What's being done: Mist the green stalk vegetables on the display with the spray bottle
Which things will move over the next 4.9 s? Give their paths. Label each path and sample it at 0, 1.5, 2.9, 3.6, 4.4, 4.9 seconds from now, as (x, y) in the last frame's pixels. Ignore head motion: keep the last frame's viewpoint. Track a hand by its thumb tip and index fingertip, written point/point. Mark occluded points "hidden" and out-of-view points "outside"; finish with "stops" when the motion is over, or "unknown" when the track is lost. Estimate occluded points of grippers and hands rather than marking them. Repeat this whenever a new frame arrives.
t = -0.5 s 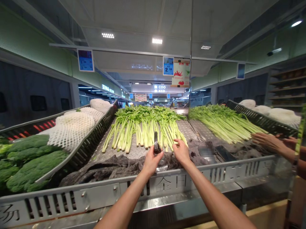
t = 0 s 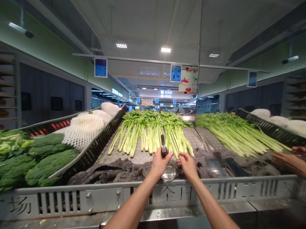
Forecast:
clear spray bottle with black trigger head: (166, 163) (173, 161) (170, 160) (165, 158) (152, 158) (149, 158)
left hand: (172, 153)/(169, 151) (178, 154)/(177, 145) (174, 152)/(174, 145) (170, 151)/(169, 142) (156, 150)/(156, 142) (152, 149)/(152, 142)
right hand: (180, 155)/(178, 154) (189, 153)/(188, 149) (186, 155)/(185, 150) (186, 156)/(185, 150) (175, 151)/(176, 144) (169, 152)/(169, 145)

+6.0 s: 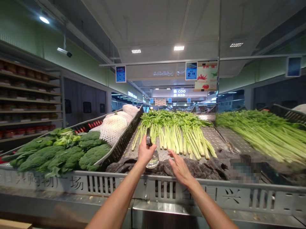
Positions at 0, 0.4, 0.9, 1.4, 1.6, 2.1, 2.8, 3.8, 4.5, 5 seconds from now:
clear spray bottle with black trigger head: (151, 153) (148, 153) (152, 153) (157, 152) (159, 151) (164, 151) (171, 153) (182, 156) (184, 157) (185, 158)
left hand: (154, 144)/(152, 139) (151, 144)/(149, 138) (155, 144)/(153, 139) (159, 144)/(158, 139) (161, 143)/(159, 138) (167, 143)/(165, 137) (174, 145)/(172, 139) (184, 148)/(183, 142) (187, 149)/(185, 142) (188, 149)/(187, 143)
right hand: (170, 159)/(168, 150) (171, 158)/(170, 150) (172, 158)/(170, 150) (173, 158)/(170, 150) (172, 158)/(169, 150) (174, 158)/(171, 150) (179, 156)/(177, 149) (191, 154)/(186, 149) (192, 154)/(187, 150) (194, 153)/(187, 150)

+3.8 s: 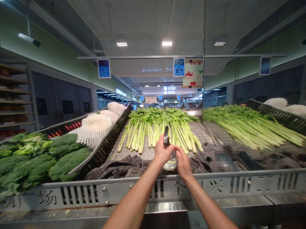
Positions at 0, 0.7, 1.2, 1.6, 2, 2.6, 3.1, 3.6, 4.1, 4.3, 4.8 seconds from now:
clear spray bottle with black trigger head: (169, 154) (171, 154) (172, 156) (174, 156) (175, 158) (182, 157) (193, 158) (196, 160) stops
left hand: (171, 145)/(170, 139) (174, 146)/(172, 139) (175, 146)/(174, 141) (177, 147)/(175, 139) (179, 149)/(175, 139) (177, 161)/(175, 143) (161, 154)/(157, 142) (160, 152)/(156, 141) (161, 152)/(155, 141) (160, 151)/(154, 140) (158, 150)/(152, 140)
right hand: (178, 151)/(173, 147) (179, 151)/(174, 147) (180, 150)/(175, 147) (182, 151)/(176, 148) (182, 150)/(178, 144) (177, 149)/(178, 144) (194, 144)/(192, 141) (192, 149)/(192, 144) (193, 151)/(194, 146) stops

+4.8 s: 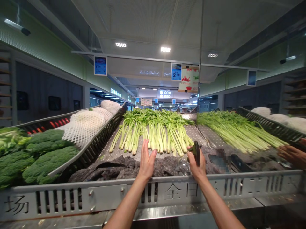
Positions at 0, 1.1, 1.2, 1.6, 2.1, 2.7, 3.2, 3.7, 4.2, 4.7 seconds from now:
clear spray bottle with black trigger head: (190, 163) (186, 160) (186, 159) (186, 159) (184, 162) (183, 159) (174, 156) (164, 159) (152, 162) (138, 167)
left hand: (154, 150)/(148, 140) (158, 148)/(154, 138) (158, 148)/(154, 138) (158, 147)/(154, 138) (156, 147)/(153, 138) (157, 148)/(153, 138) (146, 142)/(142, 133) (143, 140)/(139, 131) (134, 140)/(130, 131) (122, 138)/(119, 130)
right hand: (189, 152)/(189, 148) (184, 148)/(184, 144) (184, 148)/(183, 144) (184, 149)/(183, 144) (183, 149)/(182, 145) (181, 148)/(180, 145) (174, 142)/(173, 138) (163, 142)/(164, 140) (152, 142)/(152, 143) (137, 144)/(138, 145)

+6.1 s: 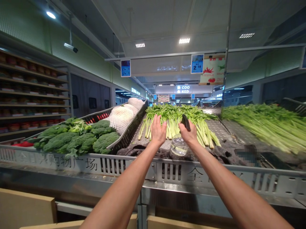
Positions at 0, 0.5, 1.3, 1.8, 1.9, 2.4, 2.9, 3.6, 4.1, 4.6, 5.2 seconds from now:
clear spray bottle with black trigger head: (181, 142) (190, 142) (204, 144) (213, 148) (216, 149) (230, 158) (230, 151) (218, 142) (208, 136) (204, 136) (196, 138)
left hand: (165, 122)/(161, 115) (174, 123)/(169, 116) (185, 124)/(180, 117) (200, 127)/(194, 118) (201, 128)/(195, 119) (203, 129)/(197, 121) (202, 124)/(196, 116) unknown
right hand: (180, 124)/(180, 125) (190, 125)/(189, 126) (203, 127)/(202, 128) (211, 130)/(211, 132) (214, 130)/(214, 131) (228, 137)/(226, 137) (228, 132)/(226, 133) (217, 124)/(216, 126) (208, 120)/(206, 121) (203, 119)/(202, 122) (195, 122)/(194, 123)

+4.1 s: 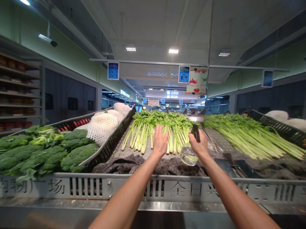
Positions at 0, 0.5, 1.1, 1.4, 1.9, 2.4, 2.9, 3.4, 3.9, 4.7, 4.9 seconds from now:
clear spray bottle with black trigger head: (191, 149) (187, 149) (180, 151) (178, 152) (173, 152) (169, 153) (165, 152) (161, 153) (156, 154) (147, 151) (146, 151)
right hand: (191, 134)/(190, 134) (187, 133)/(187, 135) (180, 135)/(179, 136) (177, 135)/(177, 137) (173, 136)/(172, 136) (168, 135)/(167, 137) (164, 136)/(164, 135) (161, 136)/(160, 137) (155, 138)/(154, 138) (146, 135)/(146, 136) (145, 135)/(146, 136)

